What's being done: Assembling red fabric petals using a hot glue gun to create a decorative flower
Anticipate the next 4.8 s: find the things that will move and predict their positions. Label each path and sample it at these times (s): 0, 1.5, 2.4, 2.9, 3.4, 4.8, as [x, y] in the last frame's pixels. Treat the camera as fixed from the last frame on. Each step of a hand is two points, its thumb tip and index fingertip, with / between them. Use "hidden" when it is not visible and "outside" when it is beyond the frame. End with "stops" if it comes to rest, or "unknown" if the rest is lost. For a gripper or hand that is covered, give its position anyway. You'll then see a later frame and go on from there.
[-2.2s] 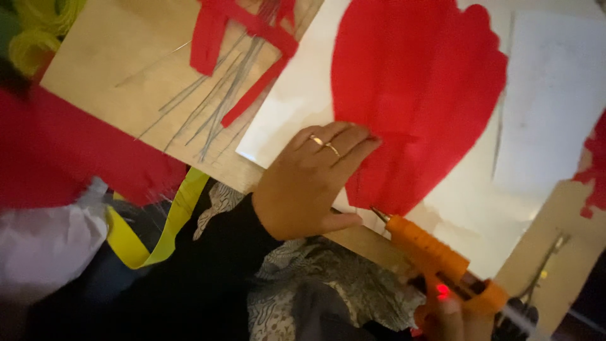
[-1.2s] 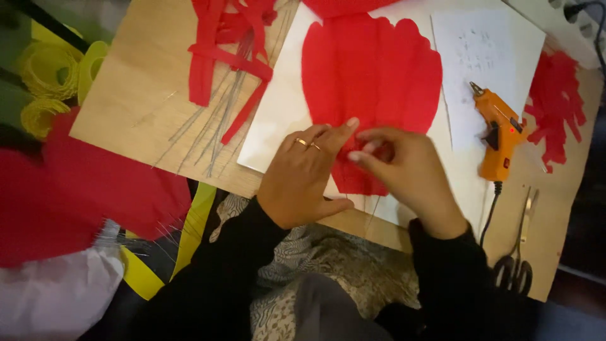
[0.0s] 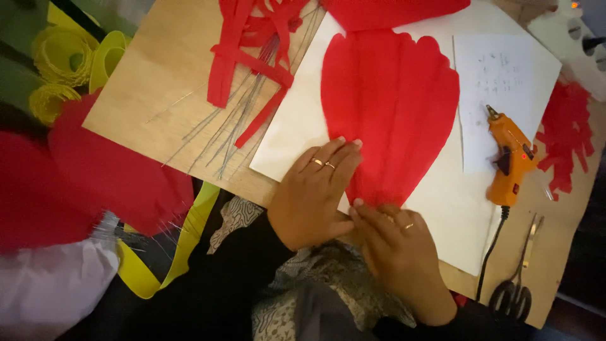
black-handled scissors: [519, 273] [519, 273] [519, 273] [520, 279] [560, 303] [401, 214]
small red fabric offcut: hidden [361, 226] [361, 226] [361, 226] [359, 228] [351, 205]
left hand: [356, 210]/[361, 155] [355, 211]/[361, 147] [364, 227]/[370, 197] [363, 234]/[371, 224] [369, 231]/[365, 234] [362, 200]/[357, 200]
right hand: [364, 235]/[351, 211] [361, 213]/[352, 183] [541, 297]/[548, 287] [503, 298]/[527, 290] [558, 307]/[536, 299] [426, 232]/[403, 202]

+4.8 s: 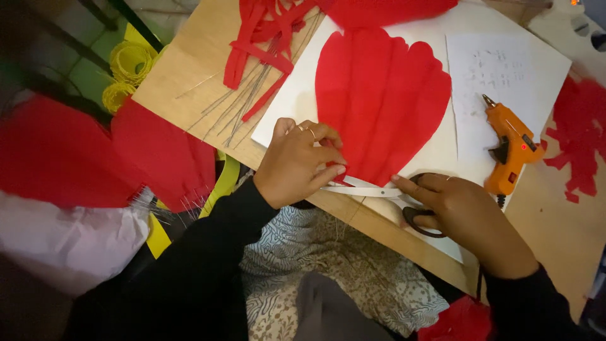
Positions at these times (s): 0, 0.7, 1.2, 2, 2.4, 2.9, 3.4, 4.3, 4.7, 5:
black-handled scissors: [390, 193] [389, 192] [391, 194] [549, 273] [545, 278] stops
red fabric petal with wire ribs: [380, 102] [380, 102] [380, 102] [380, 102] [380, 102] [380, 102] [371, 117] [355, 138] [313, 112] [382, 170]
small red fabric offcut: [339, 178] hidden hidden [383, 235] [401, 254] hidden hidden hidden hidden hidden
left hand: [343, 165]/[339, 166] [339, 164]/[338, 160] [338, 161]/[335, 163] [392, 239]/[388, 234] [412, 254]/[404, 252] [379, 240]/[385, 237] [347, 235]/[368, 198] [308, 234]/[322, 218] [127, 155]/[153, 117] [224, 184]/[251, 158]
right hand: [416, 214]/[392, 182] [416, 214]/[393, 178] [418, 218]/[394, 181] [531, 289]/[544, 294] [557, 288]/[578, 282] [445, 239]/[440, 229] [389, 140]/[415, 103] [377, 83]/[392, 39] [462, 140]/[482, 117] [335, 219]/[317, 198]

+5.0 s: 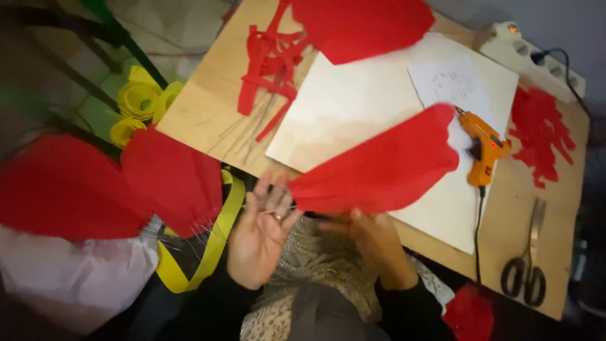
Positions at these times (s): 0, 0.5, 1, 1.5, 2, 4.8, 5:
red fabric petal with wire ribs: [383, 169] [417, 175] [335, 170] [341, 154] outside hidden hidden
plain red fabric petal: hidden hidden hidden hidden hidden [360, 13] [351, 86]
left hand: [250, 192]/[270, 169] [319, 253]/[318, 206] [309, 214]/[316, 189] [306, 199]/[313, 178] outside [324, 7]/outside [329, 140]/[336, 120]
right hand: [352, 211]/[331, 199] [425, 219]/[444, 247] [354, 213]/[350, 210] [404, 116]/[394, 102] [455, 138]/[465, 156] unknown

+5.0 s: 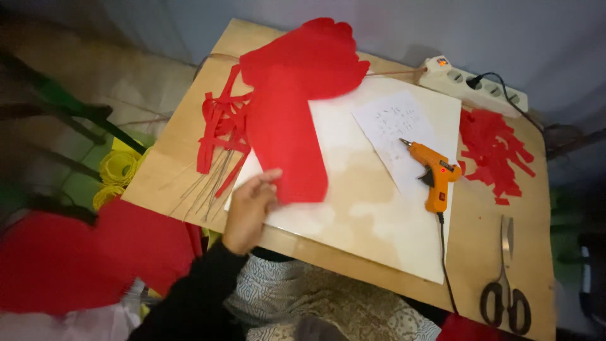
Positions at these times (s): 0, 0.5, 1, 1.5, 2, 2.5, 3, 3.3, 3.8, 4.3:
plain red fabric petal: [286, 137] [289, 183] [320, 184] [327, 179] [300, 179] [291, 173] [332, 189] [310, 179] [315, 176] [315, 176]
left hand: [273, 189]/[279, 169] [276, 224]/[276, 178] [345, 231]/[374, 214] [329, 232]/[329, 230] [287, 192]/[283, 171] [284, 221]/[306, 173] [342, 218]/[344, 184] [326, 226]/[323, 187] [246, 149]/[243, 136] [205, 194]/[201, 196]

